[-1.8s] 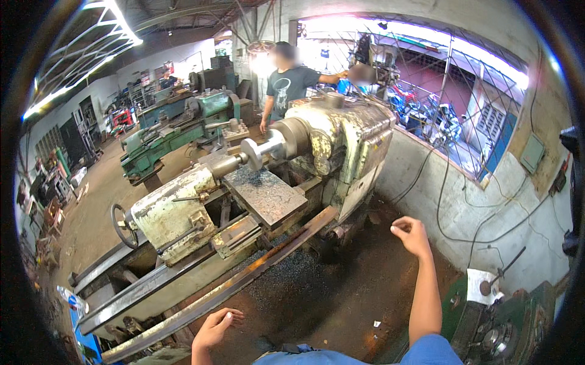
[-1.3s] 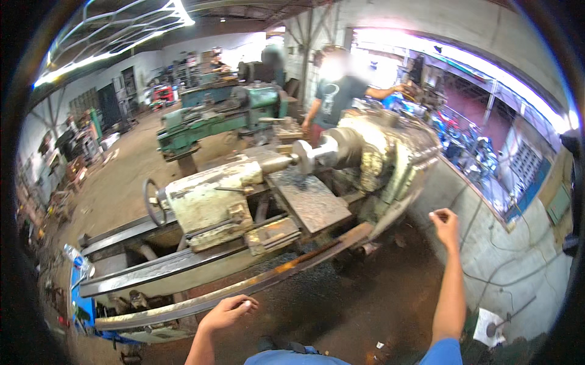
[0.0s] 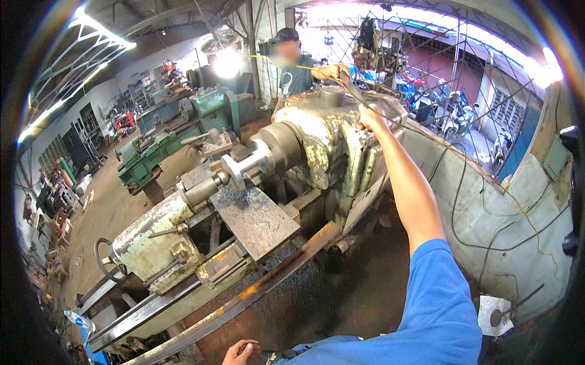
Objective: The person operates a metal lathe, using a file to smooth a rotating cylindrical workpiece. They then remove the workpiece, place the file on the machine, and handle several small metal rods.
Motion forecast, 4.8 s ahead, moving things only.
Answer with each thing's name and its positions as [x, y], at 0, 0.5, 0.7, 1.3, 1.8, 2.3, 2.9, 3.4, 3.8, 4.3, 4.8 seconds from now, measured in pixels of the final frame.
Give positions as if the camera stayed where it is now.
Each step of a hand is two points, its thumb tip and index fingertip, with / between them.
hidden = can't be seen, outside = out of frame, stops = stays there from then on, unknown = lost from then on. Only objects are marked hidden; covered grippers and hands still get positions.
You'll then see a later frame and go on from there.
long metal file with black and red handle: [356, 94] [423, 166] [415, 297] outside hidden hidden outside hidden hidden hidden hidden
left hand: [252, 345]/[257, 342] [259, 338]/[263, 334] [259, 332]/[263, 319] outside unknown
right hand: [357, 105]/[362, 117] [443, 200]/[434, 214] [418, 334]/[403, 343] outside unknown

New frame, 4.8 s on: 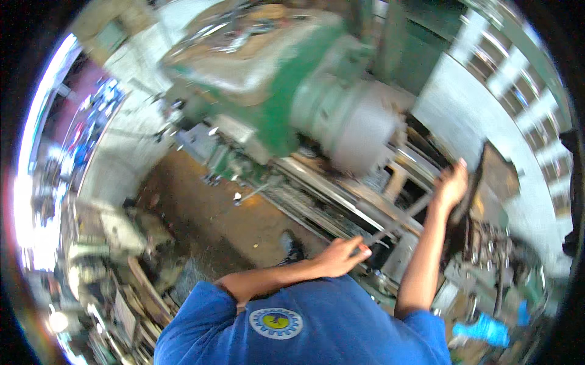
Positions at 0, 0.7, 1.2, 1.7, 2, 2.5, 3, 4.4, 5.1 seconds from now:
long metal file with black and red handle: [402, 219] [409, 230] [407, 224] [391, 200] [389, 198] [395, 199] [405, 186] [392, 190] [401, 179]
left hand: [368, 252]/[359, 249] [375, 261]/[367, 256] [368, 259]/[361, 253] [365, 240]/[354, 236] [365, 235]/[354, 232] [369, 238]/[361, 238] [383, 223]/[373, 225] [368, 229]/[359, 243] [390, 210]/[382, 224]
right hand: [460, 161]/[451, 167] [487, 175]/[480, 169] [483, 165]/[468, 171] [442, 131]/[431, 141] [436, 127]/[426, 139] [443, 125]/[435, 136] [446, 115]/[437, 127] [437, 121]/[428, 128] [435, 104]/[430, 113]

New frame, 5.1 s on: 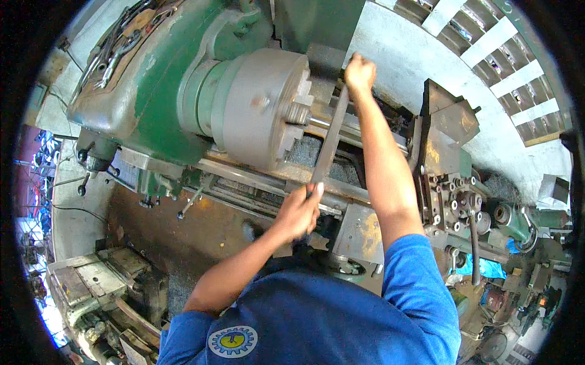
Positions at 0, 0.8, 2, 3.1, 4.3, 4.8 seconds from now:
long metal file with black and red handle: [329, 146] [329, 162] [329, 162] [337, 179] [317, 171] [323, 150]
left hand: [322, 186]/[318, 202] [311, 213]/[307, 225] [308, 217]/[303, 231] [302, 246]/[297, 257] [292, 224]/[292, 240] [302, 197]/[301, 221]
right hand: [355, 53]/[351, 64] [373, 65]/[363, 79] [371, 67]/[358, 76] [379, 129]/[379, 138] [355, 70]/[349, 86] [356, 53]/[353, 67]

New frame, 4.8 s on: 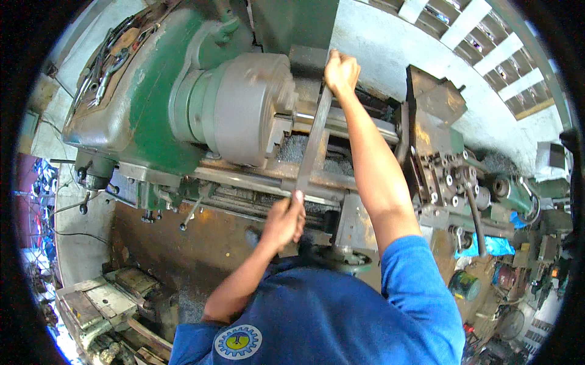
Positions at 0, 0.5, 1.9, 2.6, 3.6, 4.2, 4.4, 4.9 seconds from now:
long metal file with black and red handle: [314, 144] [311, 142] [320, 130] [317, 162] [322, 115] [321, 126] [316, 152] [321, 139]
left hand: [299, 192]/[301, 217] [302, 188]/[305, 216] [309, 178]/[304, 204] [303, 216]/[300, 231] [312, 158]/[312, 182] [311, 170]/[305, 182] [300, 212]/[295, 215] [311, 198]/[303, 195]
right hand: [334, 48]/[334, 62] [324, 49]/[328, 60] [342, 42]/[342, 51] [335, 68]/[338, 83] [334, 36]/[337, 43] [340, 48]/[343, 59] [335, 60]/[339, 76] [338, 50]/[341, 63]

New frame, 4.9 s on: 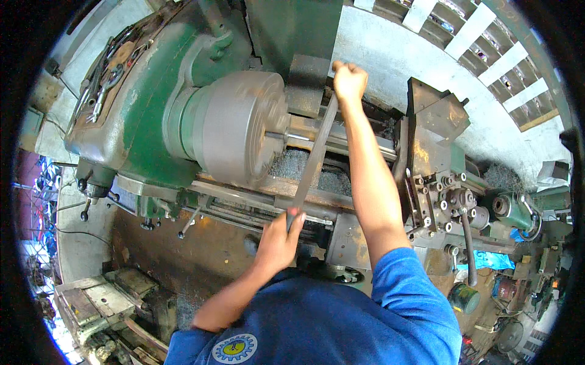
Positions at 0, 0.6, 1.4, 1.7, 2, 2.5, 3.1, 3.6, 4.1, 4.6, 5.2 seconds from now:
long metal file with black and red handle: [314, 158] [307, 160] [305, 166] [302, 172] [307, 152] [309, 150] [293, 193] [294, 189] [291, 184] [296, 179] [319, 146]
left hand: [301, 218]/[295, 214] [290, 226]/[287, 219] [293, 236]/[288, 224] [293, 247]/[288, 236] [300, 224]/[293, 214] [299, 204]/[291, 194] [277, 264]/[275, 251] [278, 259]/[276, 250] [275, 251]/[276, 247] [278, 237]/[285, 254] [301, 197]/[306, 219]
right hand: [335, 64]/[338, 78] [328, 68]/[329, 75] [317, 84]/[324, 92] [313, 85]/[318, 92] [316, 70]/[320, 78] [328, 75]/[327, 80] [313, 101]/[312, 111] [313, 101]/[311, 107] [315, 96]/[317, 109] [313, 93]/[320, 104] [338, 75]/[339, 81]

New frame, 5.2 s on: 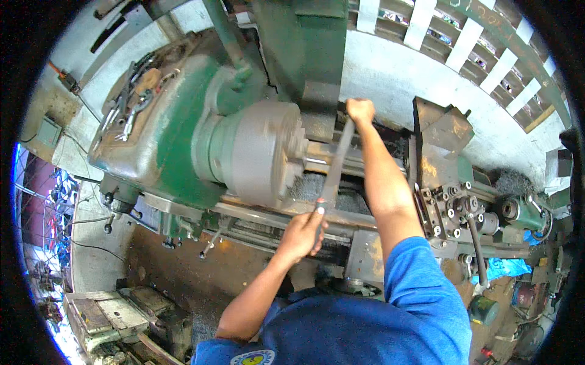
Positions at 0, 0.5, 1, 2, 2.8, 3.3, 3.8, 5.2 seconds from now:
long metal file with black and red handle: [335, 169] [315, 198] [319, 194] [324, 195] [323, 186] [304, 204] [322, 190] [335, 190]
left hand: [320, 215]/[325, 236] [298, 256]/[301, 270] [303, 252]/[308, 266] [308, 256]/[305, 266] [320, 257]/[312, 250] [304, 258]/[295, 252] [310, 253]/[302, 259] [324, 262]/[318, 255]
right hand: [348, 101]/[350, 106] [325, 116]/[333, 126] [332, 115]/[335, 121] [335, 115]/[339, 121] [322, 113]/[329, 118] [307, 126]/[309, 130] [332, 107]/[332, 112] [344, 109]/[348, 115]

